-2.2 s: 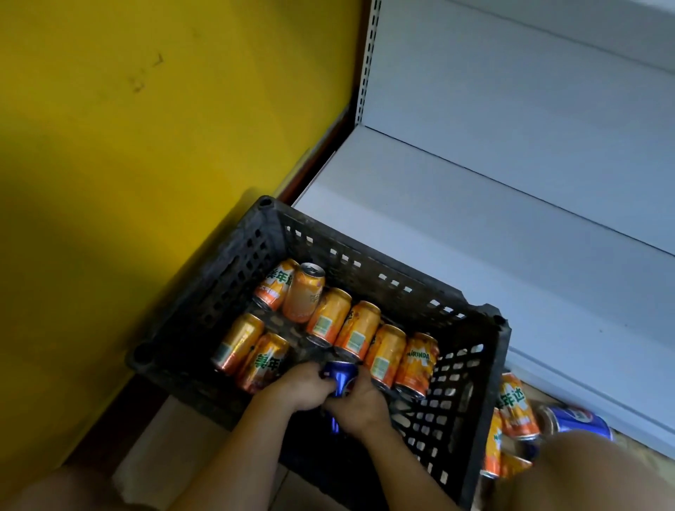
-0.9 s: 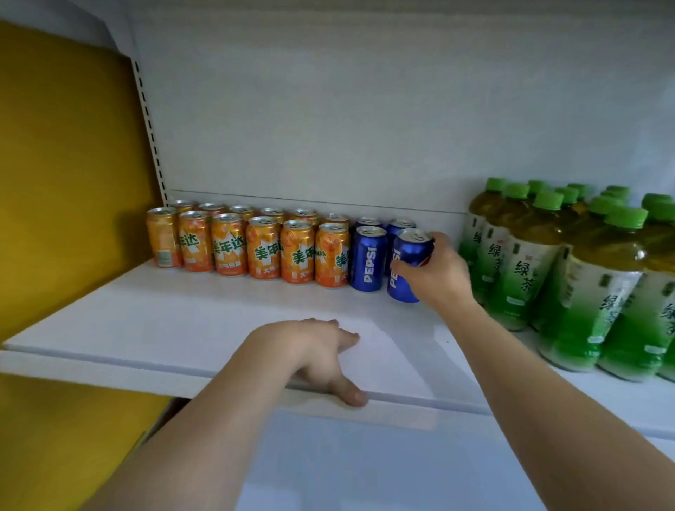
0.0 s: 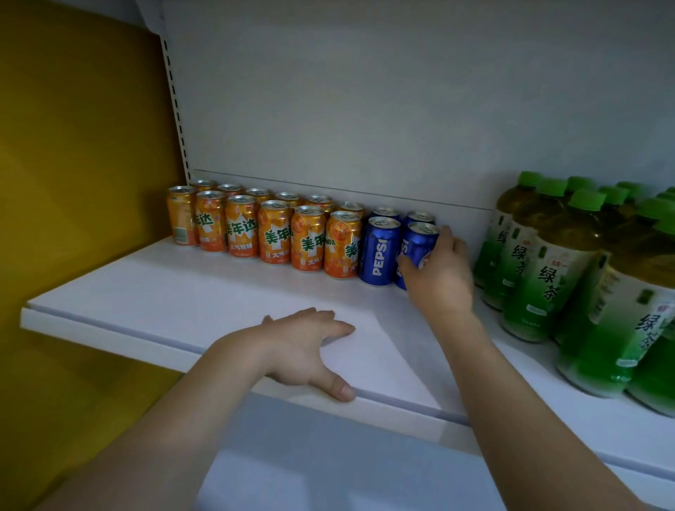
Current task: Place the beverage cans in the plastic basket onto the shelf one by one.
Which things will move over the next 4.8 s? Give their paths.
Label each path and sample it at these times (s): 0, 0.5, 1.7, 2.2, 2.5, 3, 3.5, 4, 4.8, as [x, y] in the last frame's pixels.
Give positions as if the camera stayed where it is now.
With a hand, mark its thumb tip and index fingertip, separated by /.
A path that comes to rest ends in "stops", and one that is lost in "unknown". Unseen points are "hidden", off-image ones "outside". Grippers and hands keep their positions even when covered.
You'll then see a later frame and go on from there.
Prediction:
orange Mirinda can: outside outside outside [96, 418] [117, 282] [160, 242] [168, 227] [166, 225] hidden
left hand: [354, 392]/[353, 319] [199, 468]/[210, 485] outside [122, 439]/[101, 406] [122, 302]/[102, 270] [163, 260]/[144, 240] [171, 244]/[151, 229] [167, 248]/[152, 238] outside
right hand: [404, 257]/[439, 232] [209, 478]/[198, 477] outside [52, 450]/[106, 352] [70, 289]/[108, 243] [169, 266]/[174, 226] [181, 272]/[189, 256] [181, 273]/[185, 257] outside

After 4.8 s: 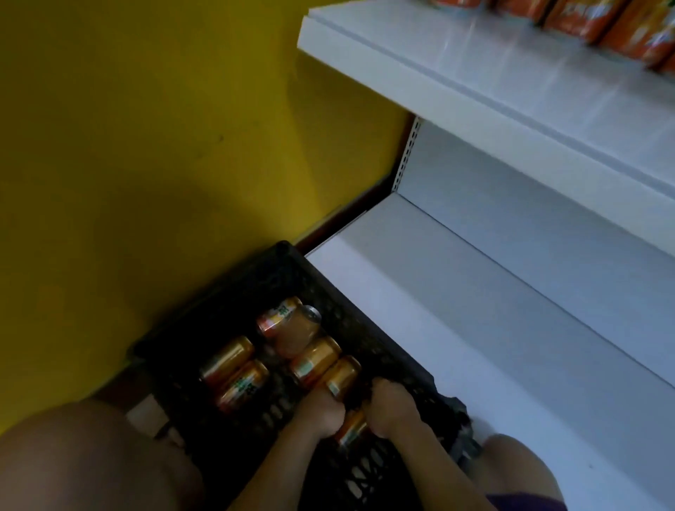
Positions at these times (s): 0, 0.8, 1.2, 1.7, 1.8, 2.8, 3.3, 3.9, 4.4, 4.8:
orange Mirinda can: [353, 426] [350, 367] [402, 206] outside outside outside stops
orange Mirinda can: [339, 378] [339, 378] [339, 378] [339, 378] [339, 378] [339, 378] [339, 378] [334, 379] [325, 359] [332, 243]
left hand: [341, 400]/[343, 404] [368, 396]/[349, 363] [437, 239]/[432, 161] outside [528, 44]/outside [499, 49]/[447, 35] [336, 308]/[338, 318] [325, 391]/[325, 377] [336, 377]/[312, 343] [352, 267]/[312, 226]
right hand: [364, 395]/[367, 396] [333, 387]/[354, 347] [421, 198]/[448, 118] outside outside outside [372, 283]/[355, 274] [334, 380]/[353, 365] [310, 372]/[335, 350] [301, 265]/[349, 197]

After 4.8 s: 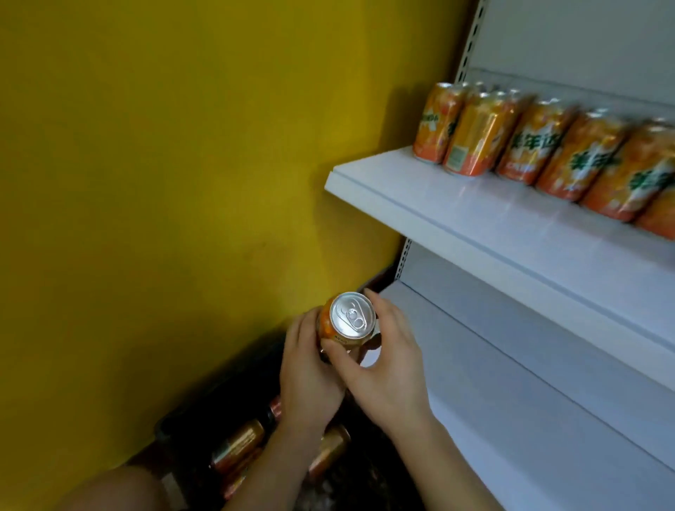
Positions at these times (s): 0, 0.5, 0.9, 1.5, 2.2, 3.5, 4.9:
orange Mirinda can: [347, 326] [499, 128] [519, 152] stops
orange Mirinda can: [327, 442] [327, 442] [327, 442] [327, 442] [327, 442] [343, 312] [557, 169]
left hand: [363, 346]/[330, 312] [506, 184]/[472, 118] [506, 215]/[484, 148] [499, 203]/[489, 167] [324, 419]/[325, 409] [372, 335]/[343, 304] [546, 248]/[506, 212]
right hand: [325, 342]/[361, 292] [472, 129]/[525, 75] [507, 134]/[551, 113] [500, 162]/[560, 127] [348, 402]/[341, 398] [320, 334]/[353, 277] [545, 163]/[618, 136]

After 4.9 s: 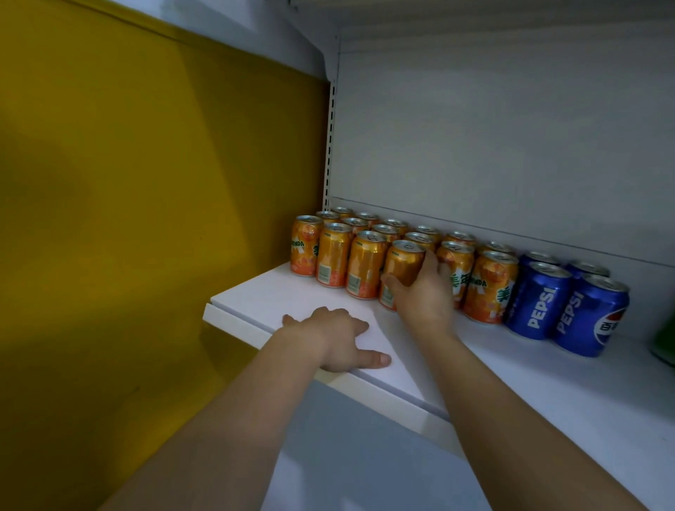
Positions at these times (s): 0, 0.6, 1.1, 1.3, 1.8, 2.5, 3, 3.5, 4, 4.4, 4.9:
orange Mirinda can: outside outside outside outside outside [371, 350] [440, 297] [443, 287] stops
left hand: [390, 353]/[365, 319] [272, 401]/[276, 418] outside outside outside [382, 401]/[373, 339] [402, 385]/[357, 373] [402, 391]/[389, 348] [281, 384]/[285, 401] outside outside
right hand: [385, 275]/[428, 251] [288, 397]/[284, 393] outside outside outside [339, 354]/[375, 310] [419, 283]/[453, 267] [422, 285]/[472, 261] [318, 386]/[315, 372] outside outside

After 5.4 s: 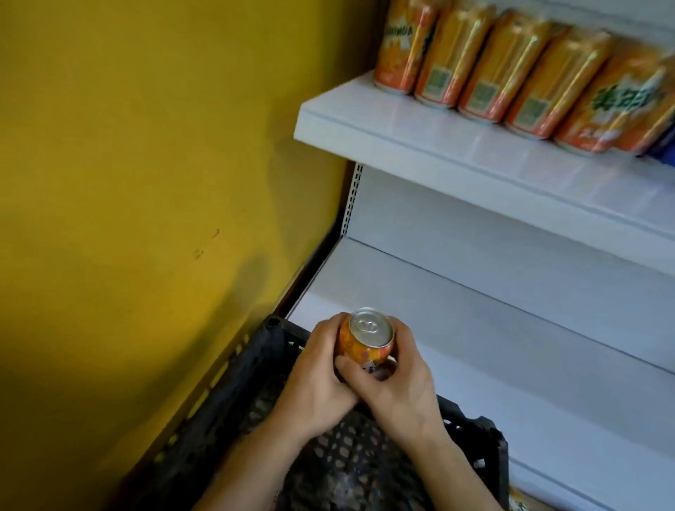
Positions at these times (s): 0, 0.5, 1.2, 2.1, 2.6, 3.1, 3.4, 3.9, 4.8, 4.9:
orange Mirinda can: [366, 342] [657, 162] [657, 125] [652, 130] stops
orange Mirinda can: [264, 495] [264, 495] [264, 495] [264, 495] [260, 494] [297, 463] [329, 384] [454, 100] [397, 44] [396, 44]
left hand: [384, 372]/[362, 318] outside/[668, 97] [629, 226]/[601, 177] [299, 394]/[297, 418] [255, 471]/[239, 440] [287, 506]/[298, 451] [347, 403]/[331, 361] [504, 92]/[448, 60] [427, 32]/outside [426, 34]/outside
right hand: [338, 363]/[368, 320] outside outside [361, 373]/[347, 359] [262, 491]/[283, 457] [278, 480]/[306, 449] [321, 389]/[343, 353] [487, 152]/[477, 138] [468, 177]/[464, 154] [465, 178]/[463, 154]

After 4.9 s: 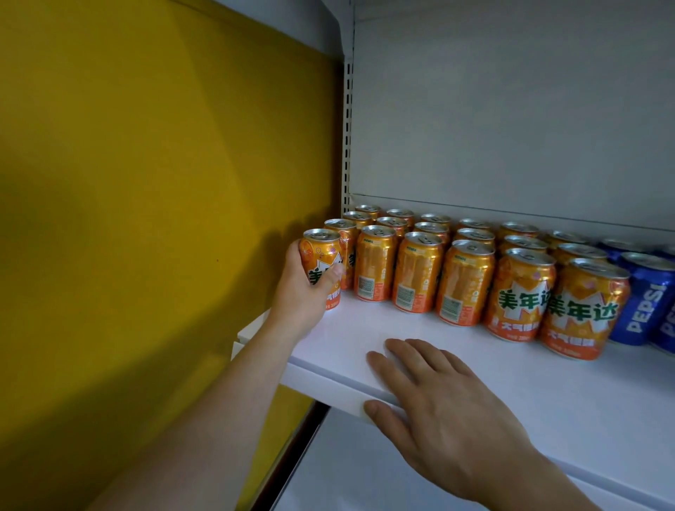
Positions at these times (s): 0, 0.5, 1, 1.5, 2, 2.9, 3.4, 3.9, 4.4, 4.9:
orange Mirinda can: outside outside outside outside outside [371, 320] [365, 291] [361, 278] [357, 276] [353, 280]
left hand: [340, 262]/[309, 236] [340, 267]/[292, 236] outside outside outside [335, 341]/[337, 326] [349, 360]/[332, 329] [349, 356]/[332, 330] [350, 358]/[335, 340] [348, 357]/[331, 337]
right hand: [375, 400]/[382, 363] [373, 400]/[378, 361] outside outside outside [340, 348]/[384, 317] [343, 321]/[385, 287] [344, 303]/[384, 293] [337, 298]/[380, 295] [351, 311]/[384, 310]

